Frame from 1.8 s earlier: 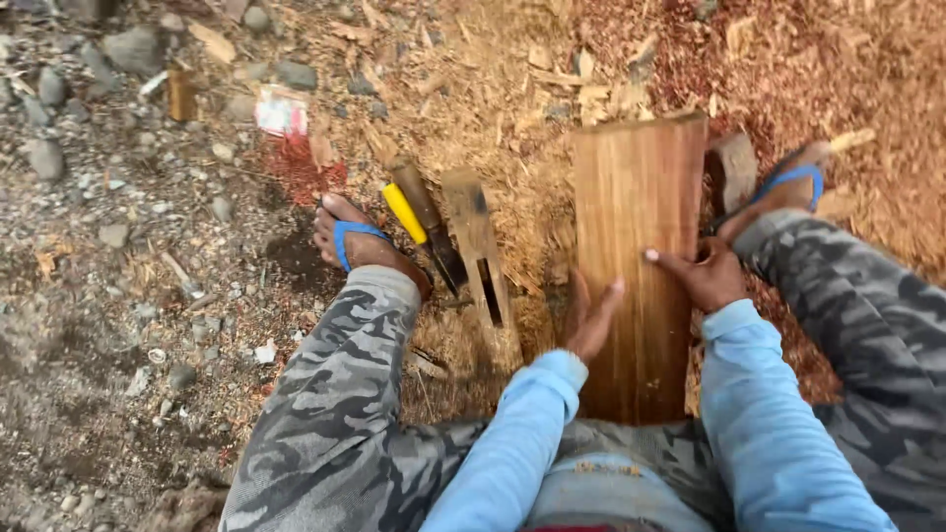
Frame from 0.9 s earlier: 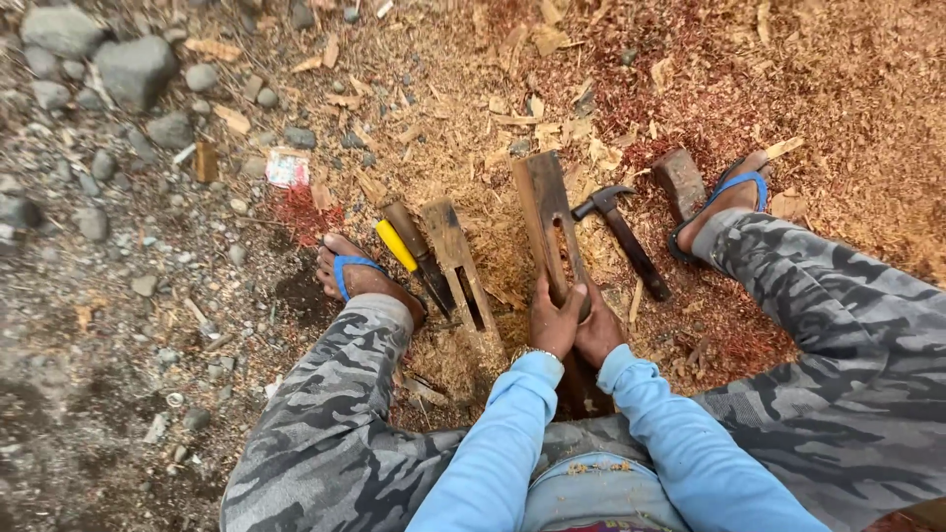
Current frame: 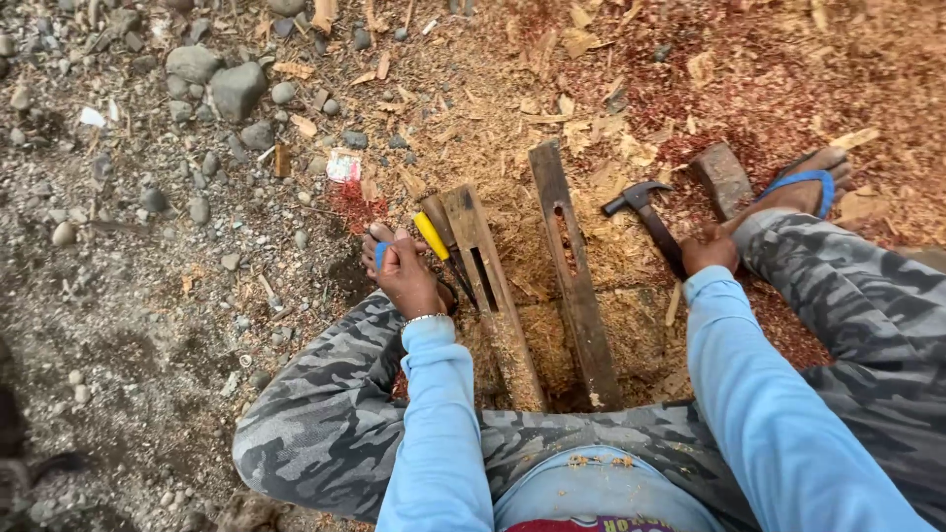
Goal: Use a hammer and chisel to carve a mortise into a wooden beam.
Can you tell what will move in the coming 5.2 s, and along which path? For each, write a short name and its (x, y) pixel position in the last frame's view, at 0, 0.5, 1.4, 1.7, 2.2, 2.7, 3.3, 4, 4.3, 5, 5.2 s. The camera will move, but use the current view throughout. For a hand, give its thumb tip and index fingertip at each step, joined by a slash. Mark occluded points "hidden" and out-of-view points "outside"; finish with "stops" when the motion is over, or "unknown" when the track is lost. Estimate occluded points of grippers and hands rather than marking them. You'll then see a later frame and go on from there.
claw hammer with wooden handle: (661, 236) (660, 223) (679, 235) (719, 206) outside outside outside outside outside outside outside
yellow-handled chisel: (443, 256) (443, 256) (414, 242) (376, 249) (546, 337) (594, 277) (590, 120) (611, 112) (623, 231) (578, 158) (586, 174)
left hand: (407, 237)/(424, 250) (421, 232)/(418, 228) (431, 223)/(410, 219) (405, 180)/(378, 174) (560, 211)/(548, 220) (584, 198)/(573, 214) (570, 55)/(562, 72) (579, 63)/(582, 98) (571, 156)/(563, 171) (579, 91)/(563, 118) (579, 117)/(563, 151)
right hand: (687, 238)/(704, 227) (675, 256)/(692, 246) (684, 254)/(699, 252) (700, 231)/(726, 224) outside outside outside unknown

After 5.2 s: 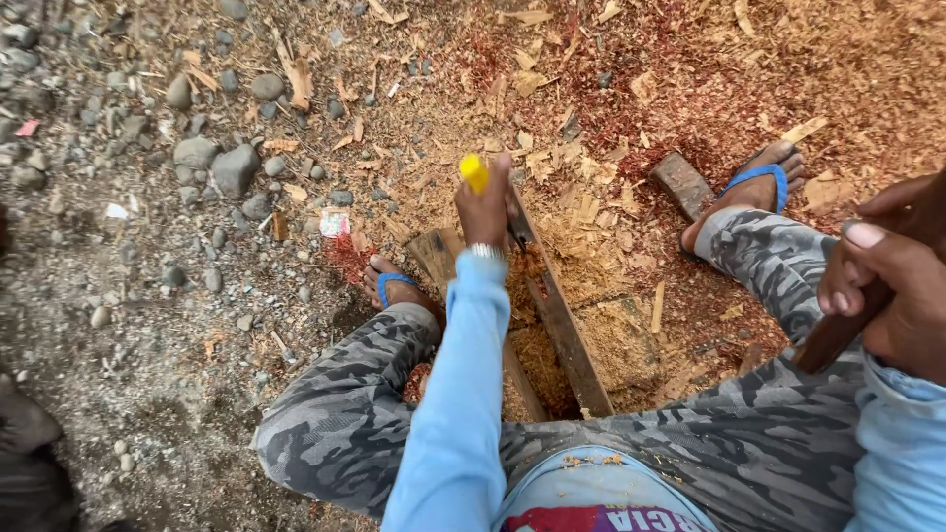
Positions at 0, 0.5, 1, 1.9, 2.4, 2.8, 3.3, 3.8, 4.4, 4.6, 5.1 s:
claw hammer with wooden handle: (902, 251) (909, 227) (900, 215) (889, 201) (868, 198) (853, 217) (843, 254) (850, 235) (882, 202) (873, 198) (834, 185)
yellow-handled chisel: (491, 199) (507, 253) (515, 241) (508, 235) (505, 206) (582, 311) (484, 278) (494, 281) (517, 240) (516, 254) (496, 243)
left hand: (506, 156)/(503, 185) (527, 216)/(522, 233) (537, 203)/(530, 223) (523, 193)/(517, 210) (527, 168)/(520, 191) (617, 326)/(610, 292) (494, 250)/(489, 261) (505, 246)/(502, 264) (538, 209)/(525, 238) (539, 222)/(526, 248) (519, 211)/(509, 236)
right hand: (862, 234)/(875, 221) (846, 237)/(864, 217) (839, 242)/(850, 231) (821, 226)/(832, 204) (800, 235)/(811, 212) (790, 251)/(807, 229) (788, 269)/(796, 261) (792, 255)/(800, 240) (825, 235)/(827, 218) (810, 234)/(817, 209) (781, 234)/(790, 214)

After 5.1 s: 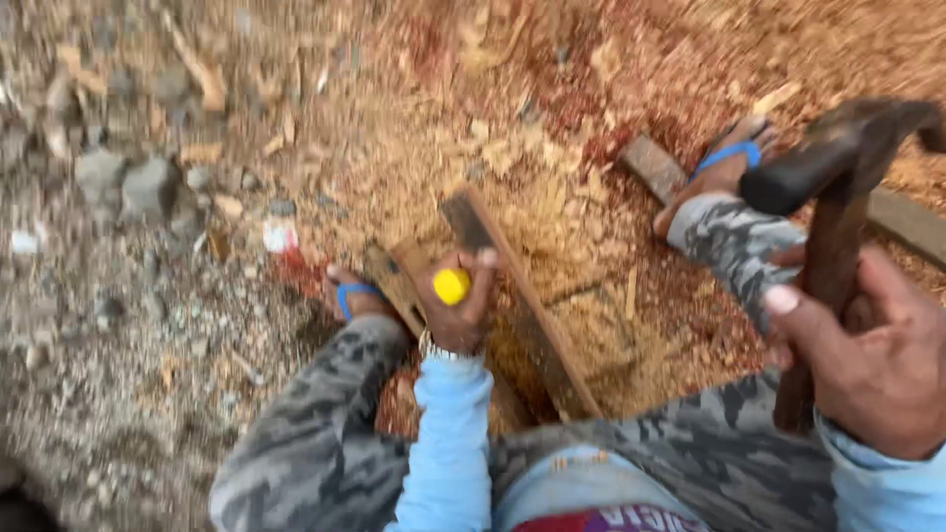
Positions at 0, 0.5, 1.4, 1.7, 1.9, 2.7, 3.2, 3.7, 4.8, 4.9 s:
claw hammer with wooden handle: (835, 244) (870, 275) (838, 305) (816, 298) (817, 323) (756, 391) (746, 390) (741, 392) (734, 387) (730, 388)
yellow-handled chisel: (467, 291) (509, 292) (507, 384) (405, 325) (424, 376) (497, 375) (493, 376) (497, 380) (513, 380) (517, 378)
left hand: (490, 255)/(481, 283) (533, 266)/(513, 255) (547, 397)/(563, 360) (457, 316)/(451, 285) (467, 337)/(453, 344) (527, 354)/(512, 370) (518, 357)/(498, 356) (531, 362)/(516, 371) (554, 362)/(533, 374) (562, 362)/(537, 373)
right hand: (776, 297)/(786, 269) (801, 304)/(817, 277) (782, 321)/(796, 304) (766, 314)/(780, 302) (768, 330)/(782, 320) (705, 392)/(721, 393) (694, 393)/(708, 389) (687, 397)/(701, 397) (684, 395)/(694, 388) (680, 398)/(692, 389)

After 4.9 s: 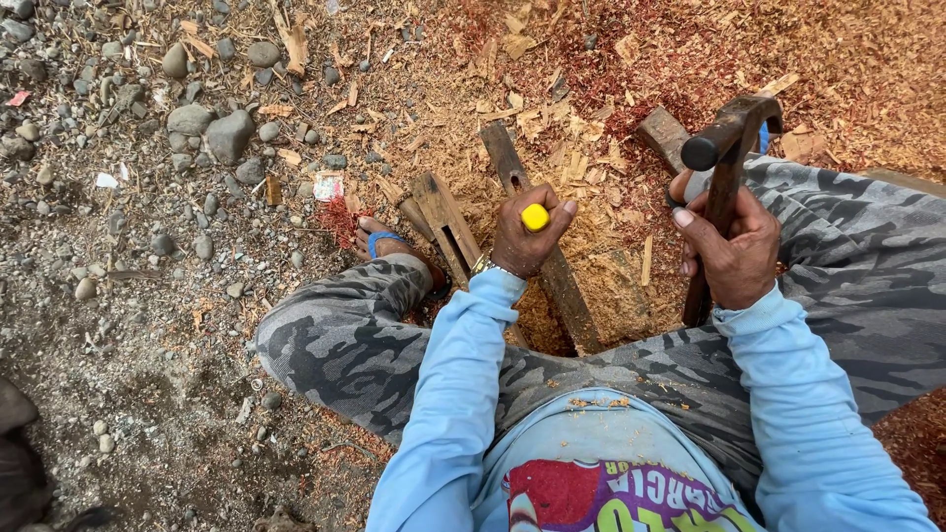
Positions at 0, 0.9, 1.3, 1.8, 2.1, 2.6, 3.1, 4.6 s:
claw hammer with wooden handle: (721, 197) (675, 244) (594, 234) (607, 243) (639, 237) (614, 236) (636, 254) (633, 259)
yellow-handled chisel: (534, 225) (535, 224) (534, 227) (537, 223) (540, 221) (537, 220) (511, 204) (524, 210)
left hand: (574, 202)/(552, 221) (572, 202)/(547, 219) (574, 208)/(566, 195) (579, 205)/(570, 204) (576, 207)/(558, 219) (569, 211)/(556, 216) (531, 173)/(529, 188) (554, 188)/(542, 205)
right hand: (680, 217)/(689, 209) (641, 277)/(689, 203) (618, 269)/(595, 199) (627, 270)/(603, 207) (653, 268)/(668, 181) (624, 257)/(634, 188) (639, 274)/(645, 243) (634, 283)/(645, 254)

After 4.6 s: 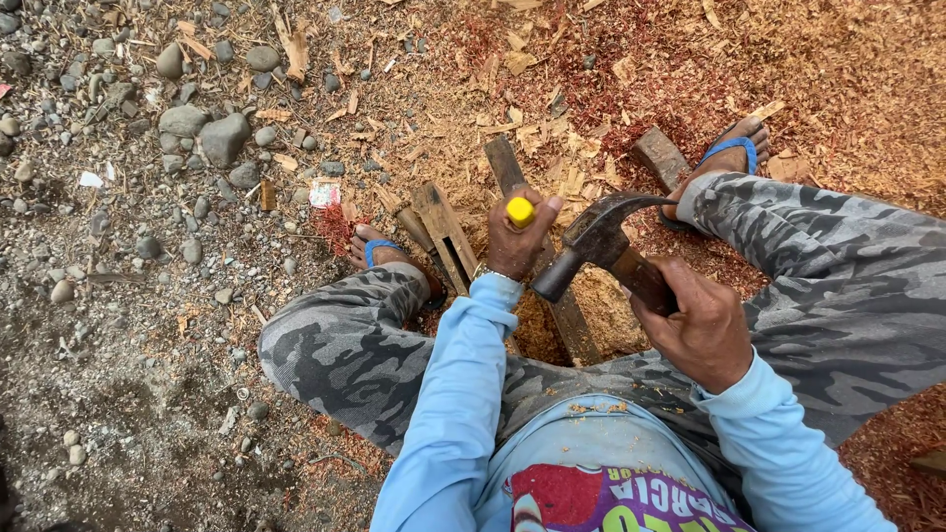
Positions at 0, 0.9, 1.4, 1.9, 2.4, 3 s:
claw hammer with wooden handle: (633, 272) (623, 268) (640, 279) (684, 310) (652, 291) (620, 273)
yellow-handled chisel: (525, 222) (535, 233) (537, 246) (543, 253) (547, 251) hidden
left hand: (555, 201)/(542, 217) (562, 216)/(547, 225) (569, 229)/(551, 242) (576, 234)/(563, 244) (580, 237)/(564, 246) (578, 240)/(570, 242)
right hand: (633, 295)/(644, 267) (626, 295)/(635, 258) (635, 290)/(640, 250) (636, 309)/(653, 266) (646, 304)/(652, 263) (643, 286)/(609, 239)

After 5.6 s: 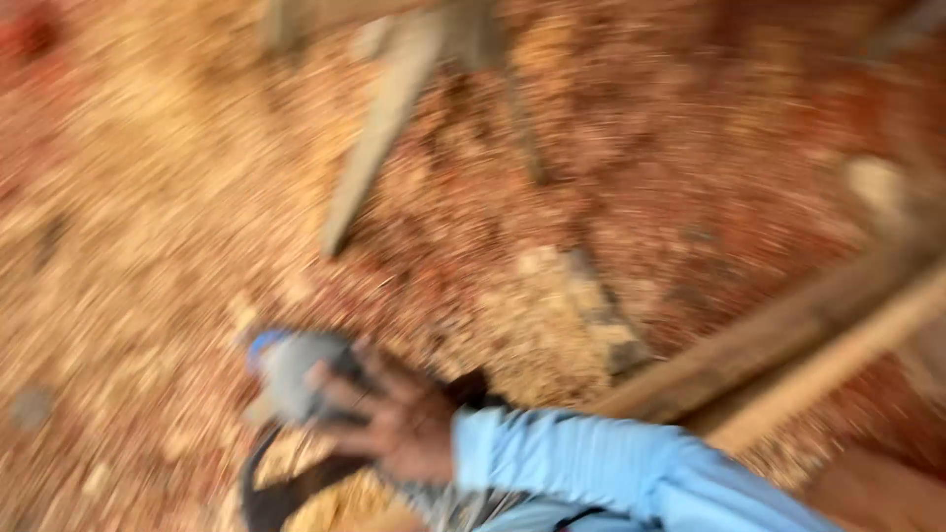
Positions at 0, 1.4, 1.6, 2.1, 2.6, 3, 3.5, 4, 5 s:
claw hammer with wooden handle: (337, 467) (336, 371) (256, 446) outside outside outside outside outside (201, 511)
left hand: (327, 519)/(337, 510) outside outside outside outside outside outside outside outside
right hand: (370, 435)/(306, 434) (363, 375)/(330, 369) (277, 466)/(244, 450) outside outside outside outside unknown

